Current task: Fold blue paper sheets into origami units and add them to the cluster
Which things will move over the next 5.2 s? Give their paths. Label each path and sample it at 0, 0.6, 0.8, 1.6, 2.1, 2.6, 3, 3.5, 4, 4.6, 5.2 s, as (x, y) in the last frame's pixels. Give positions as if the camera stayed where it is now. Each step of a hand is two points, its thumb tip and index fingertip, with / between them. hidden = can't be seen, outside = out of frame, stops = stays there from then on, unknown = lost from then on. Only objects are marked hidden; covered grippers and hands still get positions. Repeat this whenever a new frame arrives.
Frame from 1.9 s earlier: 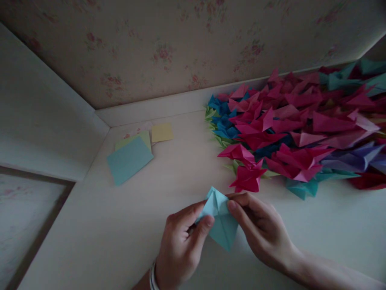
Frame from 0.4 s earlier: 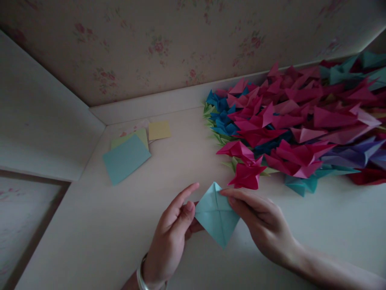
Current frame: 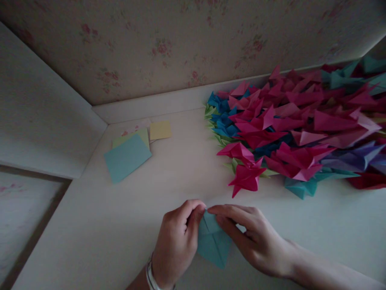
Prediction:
light blue folded origami paper: (213, 236) (210, 241) (204, 236) (210, 239) (215, 244) (210, 241) (208, 241) (218, 247) (208, 242) (213, 223) (217, 229)
left hand: (203, 206)/(208, 209) (202, 204)/(204, 212) (196, 199)/(198, 209) (200, 202)/(203, 211) (205, 206)/(209, 213) (202, 202)/(204, 210) (199, 201)/(201, 210) (207, 209)/(211, 212) (201, 199)/(205, 207) (212, 215)/(220, 223) (204, 228)/(216, 227)
right hand: (220, 220)/(205, 217) (210, 221)/(205, 213) (214, 221)/(208, 214) (213, 224)/(208, 209) (207, 229)/(203, 209) (213, 223)/(199, 205) (216, 217)/(203, 195) (203, 239)/(198, 200) (226, 232)/(205, 225) (223, 213)/(213, 220) (231, 215)/(226, 218)

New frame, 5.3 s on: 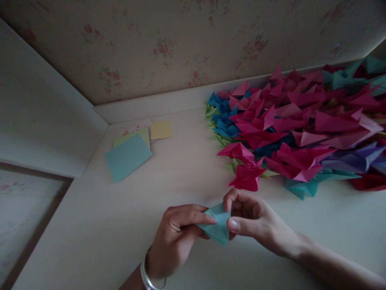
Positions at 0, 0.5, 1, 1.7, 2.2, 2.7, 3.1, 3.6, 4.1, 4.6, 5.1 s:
light blue folded origami paper: (217, 225) (216, 206) (217, 205) (216, 210) (218, 226) (226, 220) (224, 220) (217, 202) (225, 224) (221, 222) (218, 214)
left hand: (205, 226)/(221, 226) (209, 218)/(213, 200) (207, 206)/(215, 210) (208, 211)/(211, 217) (210, 217)/(214, 231) (213, 215)/(212, 239) (214, 221)/(216, 233) (213, 214)/(224, 211) (229, 233)/(233, 223) (223, 227)/(226, 205) (211, 218)/(222, 199)
right hand: (226, 223)/(227, 214) (218, 212)/(223, 191) (218, 212)/(218, 189) (215, 219)/(210, 196) (219, 207)/(232, 229) (228, 191)/(236, 212) (222, 198)/(229, 217) (215, 219)/(218, 227) (221, 222)/(232, 239) (223, 220)/(230, 236) (224, 213)/(218, 216)

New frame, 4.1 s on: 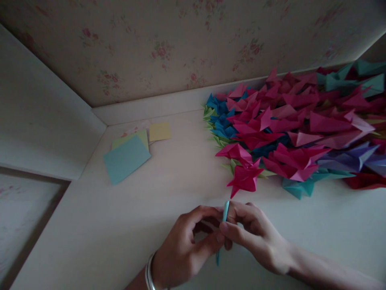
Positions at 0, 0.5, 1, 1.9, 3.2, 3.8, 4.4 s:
light blue folded origami paper: (223, 225) (220, 222) (217, 215) (211, 217) (214, 218) (215, 210) (212, 221)
left hand: (228, 233)/(232, 224) (222, 228)/(224, 205) (210, 219)/(220, 199) (205, 226)/(212, 202) (213, 219)/(221, 215) (208, 211)/(213, 194) (207, 210)/(210, 204)
right hand: (220, 222)/(231, 240) (221, 221)/(228, 236) (222, 213)/(217, 217) (226, 219)/(209, 214) (224, 218)/(223, 222) (222, 204)/(223, 201) (216, 212)/(215, 214)

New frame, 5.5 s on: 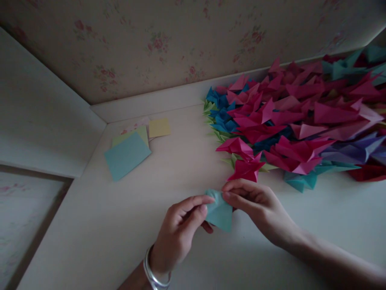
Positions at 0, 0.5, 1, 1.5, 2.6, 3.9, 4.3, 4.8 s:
light blue folded origami paper: (219, 210) (209, 205) (209, 203) (211, 206) (215, 221) (210, 207) (210, 201) (209, 202)
left hand: (207, 208)/(214, 203) (200, 199)/(205, 212) (206, 204)/(207, 206) (213, 210)/(213, 209) (202, 215)/(208, 209) (203, 205)/(208, 199) (212, 205)/(214, 215) (211, 206)/(215, 203)
right hand: (221, 192)/(221, 195) (221, 207)/(215, 210) (221, 203)/(218, 205) (221, 207)/(219, 214) (224, 229)/(219, 217) (219, 204)/(214, 197) (215, 199)/(215, 202) (213, 205)/(213, 207)

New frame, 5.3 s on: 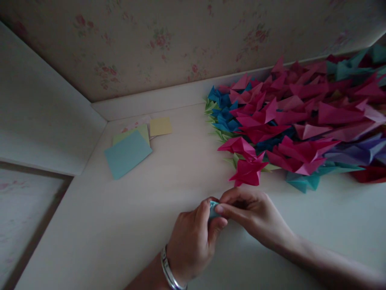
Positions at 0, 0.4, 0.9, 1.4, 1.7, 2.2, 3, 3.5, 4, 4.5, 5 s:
light blue folded origami paper: (214, 209) (212, 202) (211, 204) (214, 206) (212, 206) (220, 206) (225, 210) (219, 215) (217, 210) (220, 192) (218, 193)
left hand: (220, 215)/(220, 206) (214, 204)/(220, 196) (214, 208)/(222, 203) (213, 206)/(218, 224) (211, 206)/(217, 219) (216, 210)/(219, 190) (212, 205)/(222, 207) (211, 204)/(214, 213) (211, 200)/(214, 208) (206, 191)/(212, 188) (207, 192)/(206, 190)
right hand: (214, 206)/(217, 210) (219, 207)/(211, 202) (218, 206)/(213, 206) (222, 207)/(220, 204) (220, 205)/(220, 205) (219, 206)/(232, 239) (214, 216)/(219, 240) (214, 219)/(225, 241) (221, 209)/(229, 232) (234, 190)/(222, 189) (229, 194)/(222, 194)

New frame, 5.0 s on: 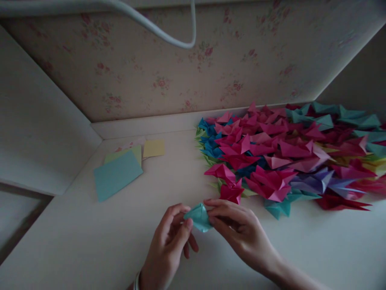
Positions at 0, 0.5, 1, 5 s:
light blue folded origami paper: (200, 217) (199, 222) (202, 226) hidden
left hand: (190, 217)/(190, 214) (193, 228)/(193, 221) (189, 223)/(194, 229) (117, 191)/(122, 181)

